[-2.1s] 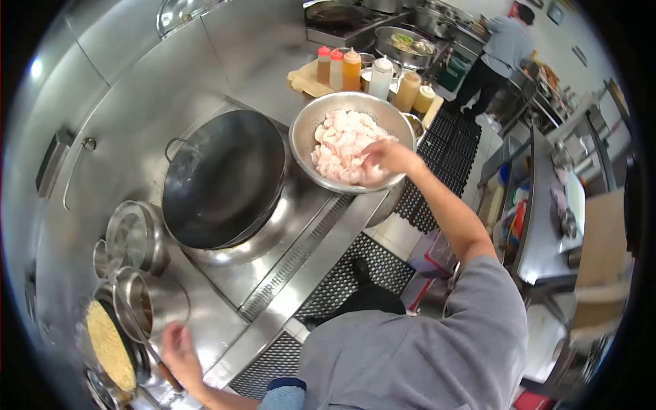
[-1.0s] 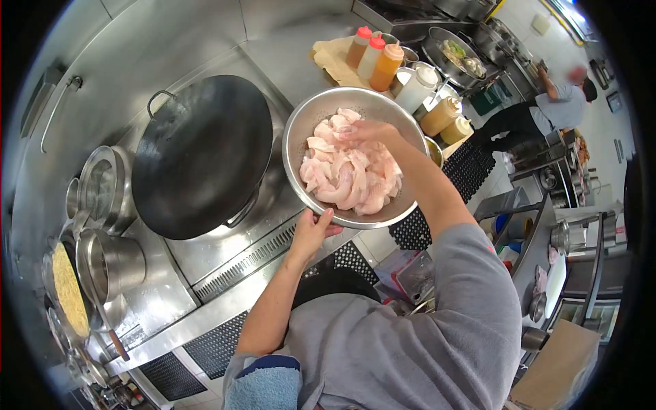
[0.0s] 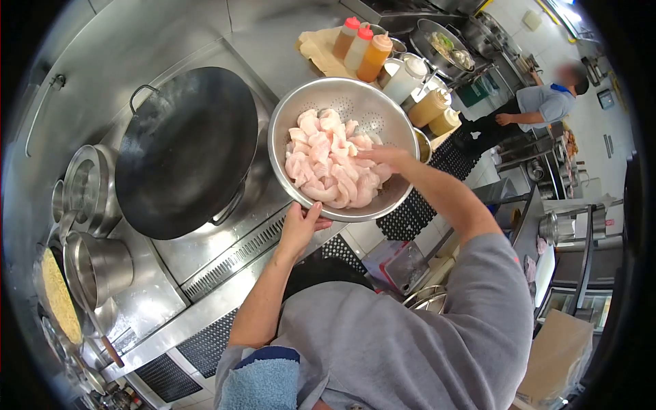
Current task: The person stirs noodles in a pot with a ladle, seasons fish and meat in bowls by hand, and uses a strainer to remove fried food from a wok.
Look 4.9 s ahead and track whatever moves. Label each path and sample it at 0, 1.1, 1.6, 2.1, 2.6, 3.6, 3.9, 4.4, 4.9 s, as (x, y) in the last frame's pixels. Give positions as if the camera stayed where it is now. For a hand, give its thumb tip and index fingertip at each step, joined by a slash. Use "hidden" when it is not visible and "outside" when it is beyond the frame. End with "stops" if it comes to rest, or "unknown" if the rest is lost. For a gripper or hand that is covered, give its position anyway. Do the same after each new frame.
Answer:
left hand: (320, 202)/(318, 201) (318, 198)/(316, 197) (319, 197)/(316, 196) (316, 194)/(313, 192) (318, 193)/(315, 191) (323, 193)/(317, 189) (326, 196)/(321, 193) (313, 201)/(306, 201) (312, 190)/(304, 189)
right hand: (357, 153)/(356, 155) (324, 183)/(315, 173) (313, 105)/(317, 105) (366, 175)/(347, 162) (336, 129)/(330, 118) (338, 139)/(342, 108) (337, 152)/(330, 131) (362, 112)/(357, 105) (343, 156)/(345, 132)

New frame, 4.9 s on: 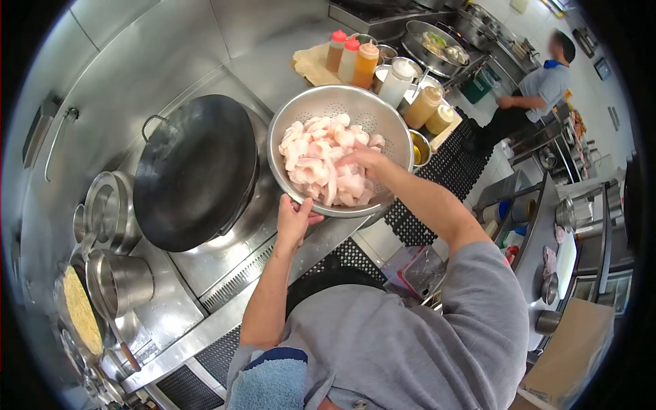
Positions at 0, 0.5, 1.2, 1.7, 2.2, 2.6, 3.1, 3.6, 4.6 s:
steel colander of raw fish slices: (340, 151) (340, 152) (338, 148) (323, 155) stops
steel ladle with dark wooden handle: (105, 312) (105, 312) (105, 312) (98, 304) (78, 259) (84, 259) (79, 290) (80, 252) (82, 257)
left hand: (310, 199)/(303, 198) (307, 204)/(302, 202) (213, 331)/(207, 319) (126, 344)/(122, 345) (91, 279)/(92, 285) (79, 267)/(80, 274) (86, 307)/(90, 312) (78, 260)/(78, 266) (83, 264)/(84, 270)
right hand: (337, 164)/(340, 142) (339, 123)/(337, 111) (360, 129)/(354, 128) (339, 139)/(333, 128) (137, 289)/(136, 284) (128, 241)/(126, 240) (121, 211)/(120, 211) (126, 222)/(127, 224) (123, 217)/(122, 220)

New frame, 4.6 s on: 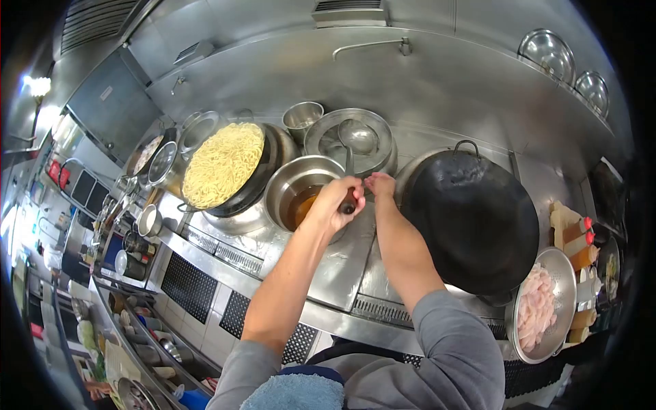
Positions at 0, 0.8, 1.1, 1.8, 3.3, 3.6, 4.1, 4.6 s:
steel ladle with dark wooden handle: (350, 167) (326, 200) (315, 196) (213, 197) (176, 204) (186, 205) (215, 182) (176, 191)
left hand: (360, 181)/(356, 187) (324, 258)/(317, 249) (305, 292)/(295, 261) (178, 305)/(179, 298) (175, 286)/(176, 287) (170, 223)/(172, 219) (177, 185)/(177, 185) (157, 186)/(159, 179)
right hand: (375, 173)/(371, 173) (341, 207)/(349, 197) (311, 224)/(322, 206) (205, 208)/(210, 208) (169, 238)/(172, 217) (182, 230)/(188, 211) (210, 198)/(220, 189) (172, 210)/(183, 198)

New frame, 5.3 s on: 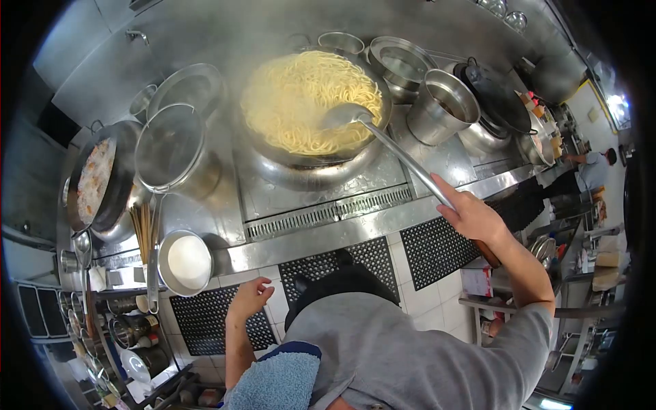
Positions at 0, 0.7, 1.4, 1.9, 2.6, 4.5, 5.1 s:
steel ladle with dark wooden handle: (410, 164) (408, 133) (409, 104) (405, 85) (355, 93) (485, 133) (463, 208)
left hand: (272, 291)/(268, 284) (283, 323)/(282, 322) (285, 328)/(285, 327) (282, 335)/(283, 334) (265, 334)/(268, 331) (300, 347)/(297, 343) (247, 369)/(256, 372)
right hand: (443, 209)/(437, 172) (450, 171)/(433, 144) (442, 136)/(430, 112) (425, 116)/(415, 93) (368, 115)/(358, 96) (471, 142)/(476, 125) (361, 219)/(350, 204)

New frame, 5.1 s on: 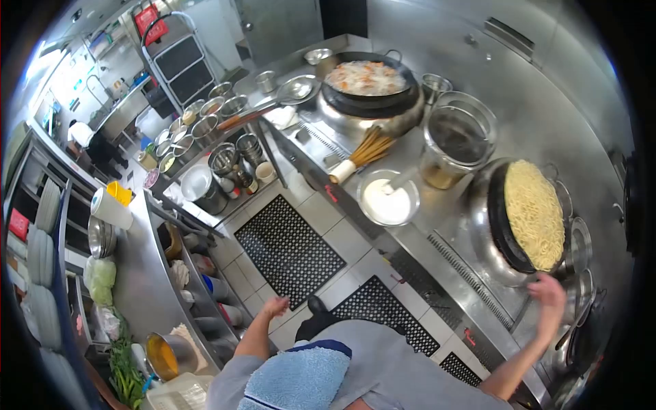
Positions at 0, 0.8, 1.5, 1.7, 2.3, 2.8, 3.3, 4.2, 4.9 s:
steel ladle with wooden handle: (266, 107) (266, 107) (266, 107) (266, 107) (249, 101) (200, 98) hidden hidden hidden
mesh strainer with wooden handle: (292, 95) (292, 95) (292, 95) (292, 95) (257, 86) (210, 82) hidden hidden hidden
left hand: (288, 296)/(288, 306) (218, 228)/(218, 230) (199, 189)/(201, 192) (203, 180)/(206, 180) (217, 133)/(219, 123) (150, 144)/(152, 140) (55, 187)/(54, 188) (45, 187)/(44, 189) (35, 177)/(33, 179)
right hand: (543, 286)/(538, 278) (330, 202)/(334, 208) (299, 205)/(311, 205) (272, 169)/(277, 166) (228, 109)/(249, 111) (176, 122)/(177, 117) (81, 176)/(78, 177) (47, 174)/(44, 174) (33, 175)/(39, 171)

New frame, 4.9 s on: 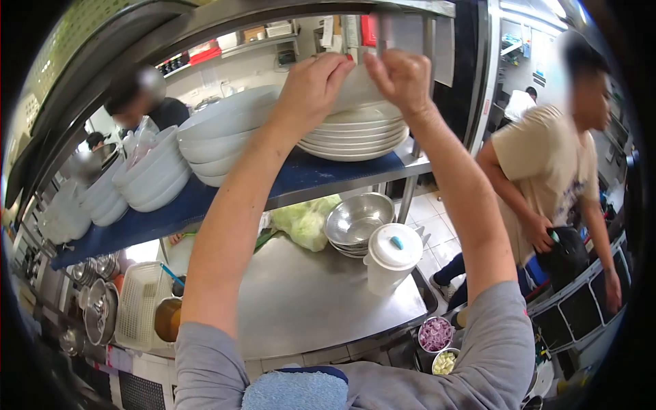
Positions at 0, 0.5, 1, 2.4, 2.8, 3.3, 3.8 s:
white oval plate: (354, 87) (371, 73) (299, 324) hidden hidden hidden hidden
left hand: (348, 69)/(345, 64) (248, 121)/(268, 109) (262, 339)/(277, 333) outside outside unknown
right hand: (360, 58)/(388, 72) (419, 29)/(437, 47) (307, 338)/(324, 336) outside unknown

